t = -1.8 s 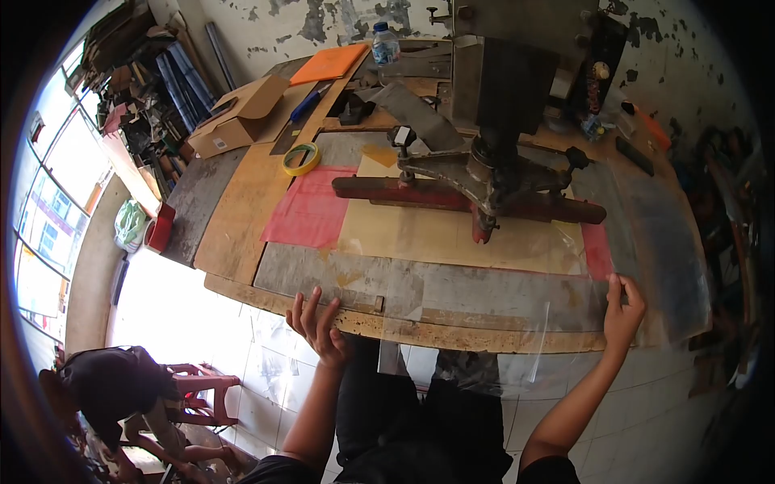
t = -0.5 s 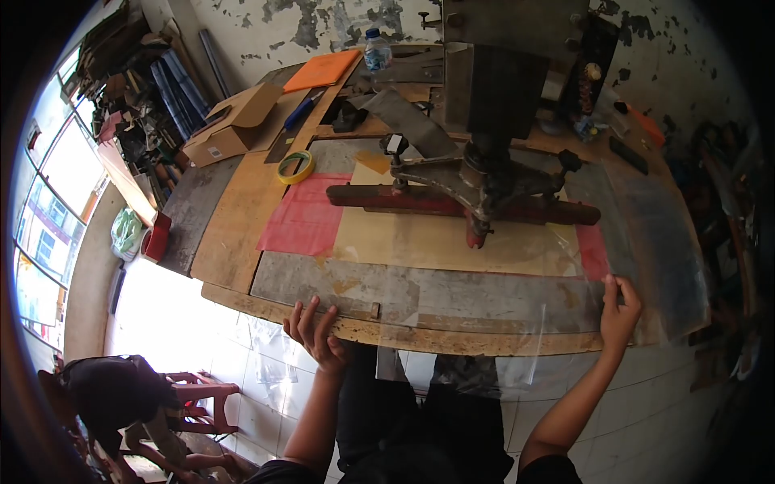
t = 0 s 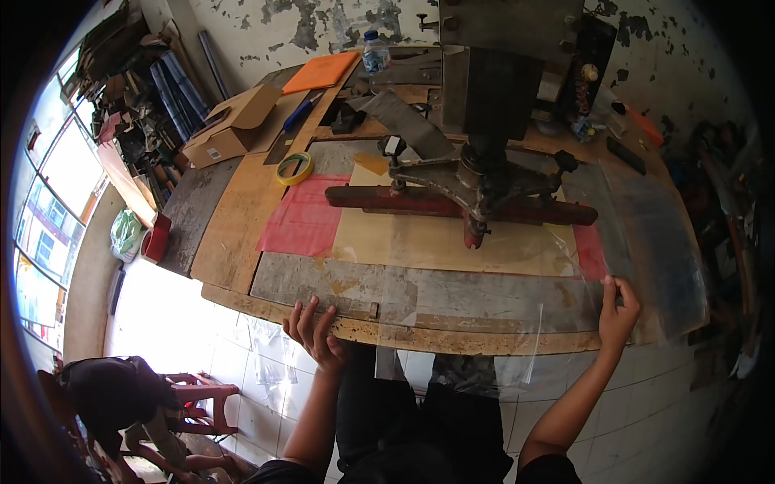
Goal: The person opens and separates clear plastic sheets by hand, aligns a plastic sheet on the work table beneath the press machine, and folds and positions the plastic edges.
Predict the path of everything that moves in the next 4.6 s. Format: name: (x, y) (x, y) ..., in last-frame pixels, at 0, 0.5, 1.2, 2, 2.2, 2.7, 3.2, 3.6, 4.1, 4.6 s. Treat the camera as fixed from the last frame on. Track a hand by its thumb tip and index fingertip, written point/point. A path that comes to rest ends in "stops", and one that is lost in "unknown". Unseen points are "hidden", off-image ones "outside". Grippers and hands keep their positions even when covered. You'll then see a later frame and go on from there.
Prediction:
clear plastic sheet: (461, 311) (461, 311) (475, 314) (492, 325) (497, 338) (463, 317) (460, 316) (459, 319) (463, 313) (441, 334)
left hand: (330, 335)/(329, 310) (330, 335)/(329, 309) (330, 335)/(330, 310) (402, 282)/(388, 255) (413, 296)/(405, 275) (358, 278)/(358, 260) (354, 275)/(357, 261) (357, 278)/(354, 253) (362, 273)/(345, 244) (470, 388)/(462, 362)
right hand: (609, 277)/(607, 283) (609, 277)/(608, 282) (579, 270)/(580, 264) (590, 344)/(590, 336) (599, 346)/(598, 338) (584, 305)/(583, 300) (586, 311)/(586, 305) (586, 311)/(585, 305) (586, 307)/(584, 305) (548, 349)/(548, 344)

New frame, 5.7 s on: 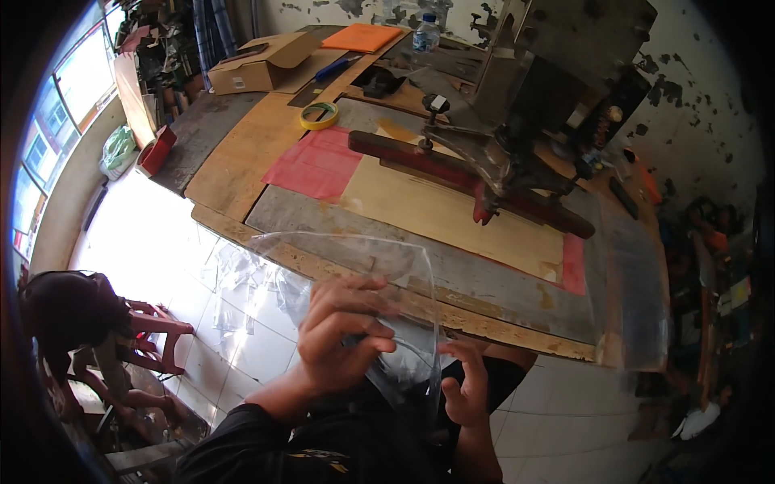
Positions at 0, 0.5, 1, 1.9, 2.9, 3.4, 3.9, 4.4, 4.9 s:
clear plastic sheet: (363, 309) (302, 307) (293, 318) (392, 378) (429, 371) (429, 367) (443, 359) (449, 338) (439, 347)
left hand: (404, 344)/(380, 328) (263, 330)/(257, 303) (236, 283)/(210, 271) (408, 376)/(409, 365) (435, 344)/(420, 330) (437, 341)/(414, 326) (369, 306)/(363, 295) (390, 247)/(387, 209) (445, 292)/(451, 272)
right hand: (438, 385)/(442, 348) (395, 375)/(392, 348) (432, 378)/(433, 388) (428, 423)/(420, 358) (466, 335)/(478, 325) (485, 323)/(489, 330) (558, 293)/(545, 302) (546, 295)/(551, 276) (468, 325)/(476, 316)

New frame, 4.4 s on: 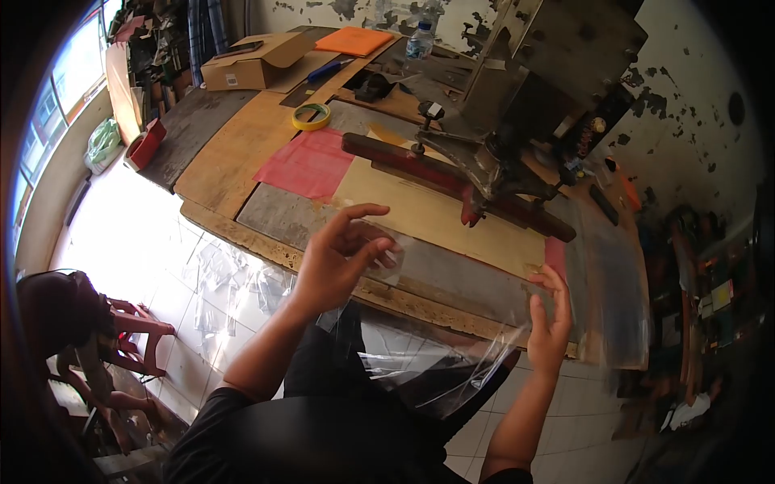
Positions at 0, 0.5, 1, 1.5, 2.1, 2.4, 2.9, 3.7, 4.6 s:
clear plastic sheet: (442, 333) (433, 341) (434, 344) (431, 344) (419, 315) (410, 313) (432, 320) (436, 329) (436, 326)
left hand: (387, 245)/(384, 209) (439, 288)/(444, 269) (441, 281)/(449, 284) (439, 279)/(448, 283) (367, 205)/(379, 211) (351, 199)/(363, 205) (344, 212)/(354, 218) (338, 219)/(348, 227) (334, 228)/(343, 233)
right hand: (532, 292)/(536, 274) (461, 319)/(467, 311) (467, 322)/(473, 318) (468, 323)/(474, 312) (497, 335)/(507, 313) (501, 343)/(512, 331) (532, 326)/(534, 325) (540, 313)/(542, 317) (543, 306)/(542, 298)

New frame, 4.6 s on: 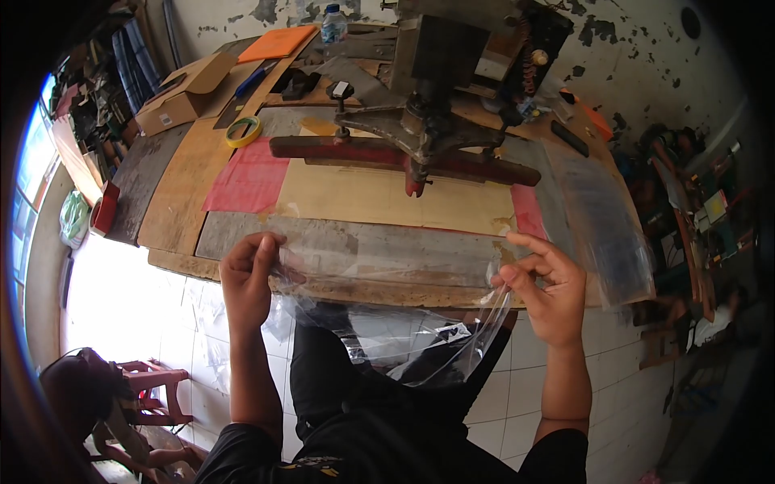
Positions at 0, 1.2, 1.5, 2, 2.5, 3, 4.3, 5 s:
clear plastic sheet: (390, 315) (406, 330) (407, 333) (403, 330) (411, 313) (409, 283) (414, 243) (413, 237)
left hand: (268, 239)/(281, 241) (306, 285)/(311, 285) (319, 298)/(321, 299) (300, 289)/(309, 289) (299, 241)/(310, 245) (326, 199)/(323, 205) (336, 190)/(340, 182) (339, 184)/(341, 178)
right hand: (507, 267)/(505, 257) (501, 286)/(503, 284) (496, 298)/(498, 294) (497, 300)/(498, 295) (521, 263)/(518, 265) (494, 211)/(494, 215) (488, 205)/(480, 194) (488, 199)/(482, 188)

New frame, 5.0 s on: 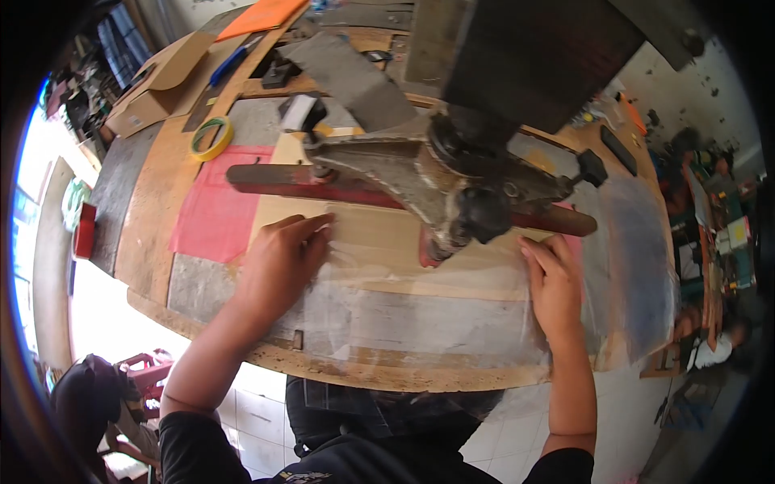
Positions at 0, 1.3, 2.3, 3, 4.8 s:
clear plastic sheet: (424, 315) (423, 318) (422, 314) (430, 334) (429, 322)
left hand: (324, 235)/(327, 221) (319, 240)/(328, 219) (322, 236)/(328, 221) (290, 304)/(295, 286) unknown
right hand: (528, 255)/(523, 240) (530, 251)/(524, 235) (531, 253)/(525, 238) (565, 321)/(563, 309) (584, 343)/(585, 338)

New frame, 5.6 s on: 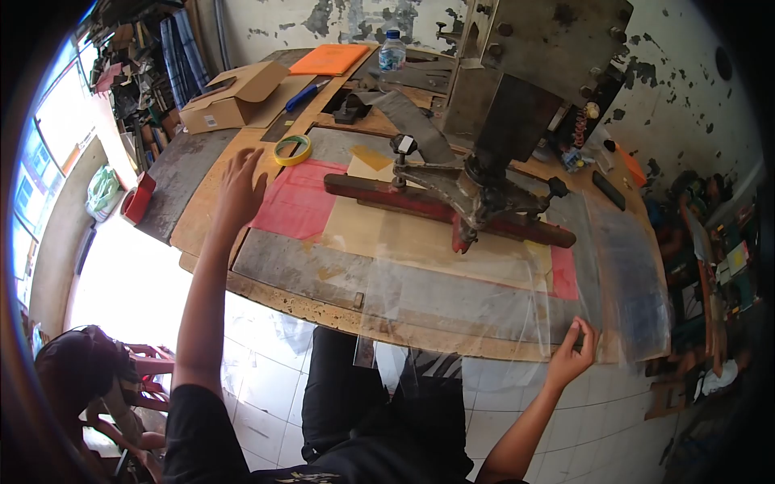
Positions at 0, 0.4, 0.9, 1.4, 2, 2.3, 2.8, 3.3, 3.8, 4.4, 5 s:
yellow tape roll: (292, 150) (268, 167) (441, 407) (554, 429) outside (563, 461) hidden hidden hidden hidden hidden
left hand: (263, 174)/(262, 152) (262, 182)/(264, 174) (412, 415)/(431, 401) (351, 368)/(359, 363) (285, 318)/(260, 292) (290, 316)/(258, 293) stops
right hand: (578, 323)/(579, 320) (579, 331)/(580, 326) (464, 425)/(478, 387) (550, 433)/(547, 433) outside (595, 443)/(595, 443) (712, 335)/(714, 333) (516, 407)/(515, 405) (492, 397)/(490, 394) (586, 379)/(596, 369) (578, 362)/(587, 342)

